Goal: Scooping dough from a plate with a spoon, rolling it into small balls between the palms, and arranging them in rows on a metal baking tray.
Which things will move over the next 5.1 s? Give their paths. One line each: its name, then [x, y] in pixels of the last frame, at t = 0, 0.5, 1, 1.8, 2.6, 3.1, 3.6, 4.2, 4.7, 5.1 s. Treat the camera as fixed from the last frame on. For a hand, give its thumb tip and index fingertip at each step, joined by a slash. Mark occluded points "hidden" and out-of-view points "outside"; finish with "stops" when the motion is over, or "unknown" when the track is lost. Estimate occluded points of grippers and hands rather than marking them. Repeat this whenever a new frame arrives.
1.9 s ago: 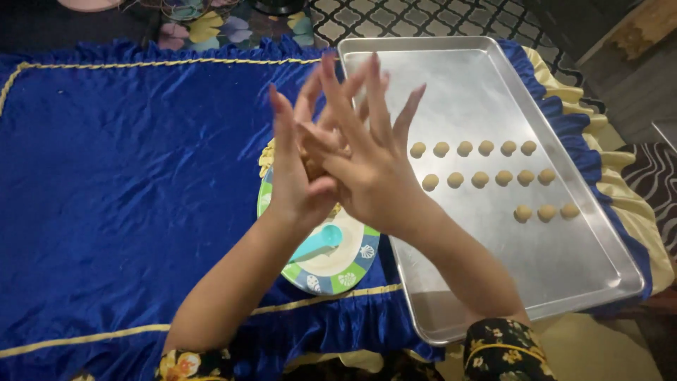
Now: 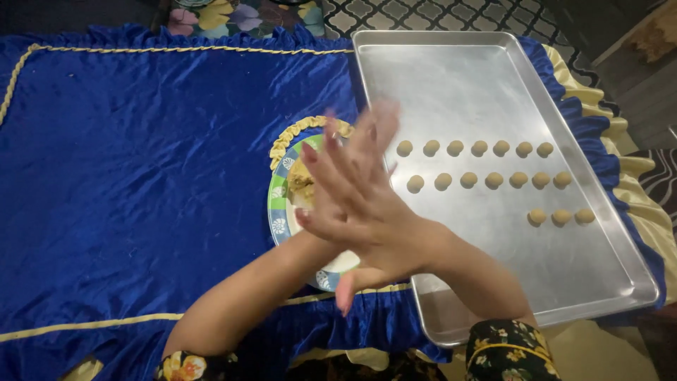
left hand: [396, 161]/[399, 108] [338, 147]/[372, 106] [356, 201]/[352, 118] [362, 167]/[372, 120] [332, 127]/[395, 110] [346, 131]/[404, 114] [331, 131]/[382, 98] [308, 120]/[366, 92] [340, 135]/[388, 106] [322, 117]/[369, 82]
right hand: [342, 302]/[305, 200] [345, 288]/[308, 185] [363, 221]/[354, 109] [359, 243]/[338, 139] [353, 308]/[312, 216] [352, 268]/[320, 180] [350, 239]/[333, 139] [332, 296]/[289, 199] [334, 308]/[283, 223] [334, 309]/[293, 195]

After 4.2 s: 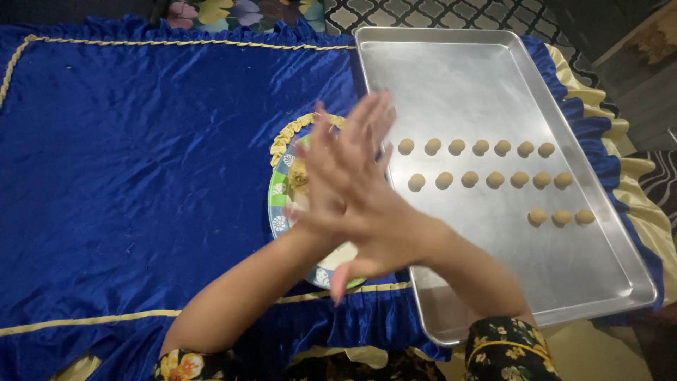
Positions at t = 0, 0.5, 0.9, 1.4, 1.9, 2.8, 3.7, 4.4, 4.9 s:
left hand: [312, 117]/[371, 90] [344, 132]/[392, 104] [327, 114]/[375, 79] [368, 160]/[372, 105] [319, 118]/[385, 92] [344, 136]/[378, 93] [351, 131]/[395, 107] [314, 133]/[369, 92] [326, 124]/[379, 89]
right hand: [335, 295]/[293, 198] [336, 308]/[286, 222] [337, 309]/[298, 193] [341, 294]/[291, 201] [339, 264]/[301, 173] [356, 252]/[327, 146] [355, 244]/[328, 146] [343, 273]/[304, 171] [340, 301]/[295, 200]

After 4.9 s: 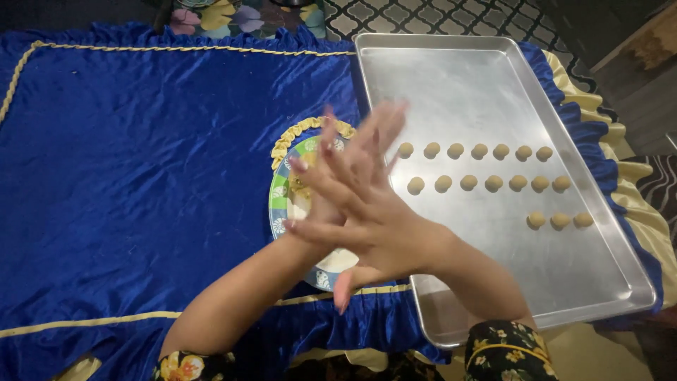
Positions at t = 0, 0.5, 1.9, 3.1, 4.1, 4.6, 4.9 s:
left hand: [327, 129]/[378, 95] [369, 145]/[424, 119] [415, 198]/[415, 138] [319, 126]/[374, 96] [331, 136]/[377, 99] [339, 126]/[384, 107] [345, 128]/[378, 103]
right hand: [340, 303]/[296, 203] [348, 304]/[299, 220] [344, 294]/[301, 210] [342, 281]/[302, 185] [352, 222]/[327, 133] [343, 218]/[319, 130] [347, 214]/[324, 123]

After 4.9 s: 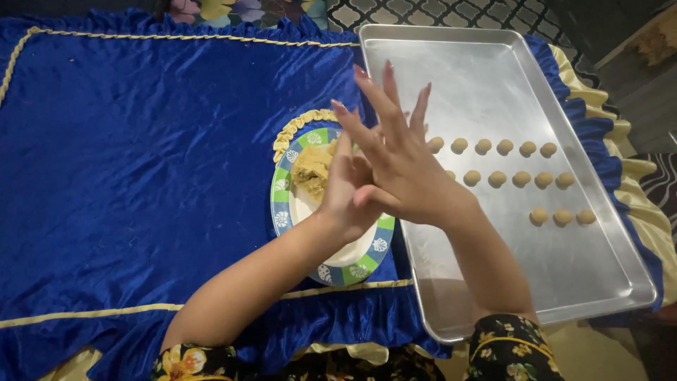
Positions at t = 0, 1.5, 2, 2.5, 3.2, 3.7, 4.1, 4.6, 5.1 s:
left hand: [351, 120]/[385, 95] [404, 164]/[420, 121] [410, 173]/[430, 134] [410, 168]/[425, 134] [410, 165]/[429, 131] [409, 165]/[423, 128] [405, 169]/[419, 132] [403, 165]/[418, 133] [400, 158]/[419, 130]
right hand: [353, 208]/[330, 114] [376, 168]/[391, 144] [388, 161]/[393, 152] [382, 155]/[388, 143] [382, 156]/[394, 146] [379, 156]/[393, 149] [378, 159]/[397, 155] [376, 161]/[397, 154] [377, 159]/[391, 154]

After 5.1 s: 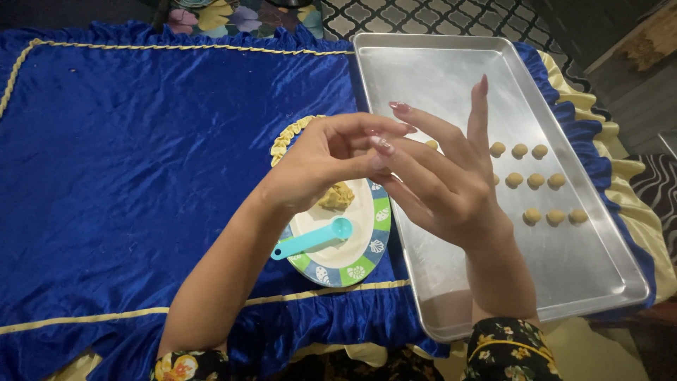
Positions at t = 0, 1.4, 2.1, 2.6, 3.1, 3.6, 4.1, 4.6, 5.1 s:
small dough ball: [376, 155] [392, 141] [550, 192] [520, 214] [518, 214] [518, 214] [518, 214] [510, 207] [506, 208]
left hand: [389, 159]/[407, 133] [381, 126]/[403, 103] [442, 173]/[447, 157] [438, 183]/[439, 165] [429, 185]/[432, 167] [429, 186]/[432, 167] [430, 181]/[434, 162] [383, 220]/[382, 209] [322, 241]/[304, 230]
right hand: [369, 161]/[381, 155] [386, 145]/[395, 123] [541, 199]/[547, 182] [513, 217]/[519, 207] [543, 202]/[541, 186] [536, 207]/[539, 208] [527, 206]/[527, 197] [511, 211]/[512, 200] [460, 190]/[463, 166]

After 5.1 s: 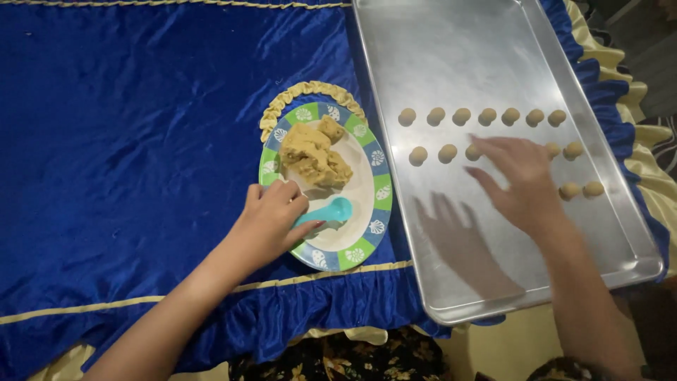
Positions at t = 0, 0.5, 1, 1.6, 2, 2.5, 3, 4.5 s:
turquoise measuring spoon: [322, 215] [302, 192] [288, 174] [283, 170] [272, 165] [280, 169] [284, 173] [314, 204]
rough chunk of dough: [331, 129] [331, 129] [339, 132] [325, 155] [318, 160] [323, 152] [332, 138] hidden
left hand: [318, 225]/[299, 213] [301, 201]/[302, 200] [286, 183]/[289, 187] [280, 181]/[284, 173] [272, 174]/[277, 167] [276, 180]/[280, 172] [280, 186]/[284, 176] [310, 215]/[313, 201]
right hand: [468, 168]/[472, 142] [341, 139]/[318, 118] [342, 145]/[337, 125] [326, 169]/[316, 143] [316, 176]/[314, 153] [325, 161]/[308, 134] [327, 145]/[318, 124] [318, 172]/[299, 163]

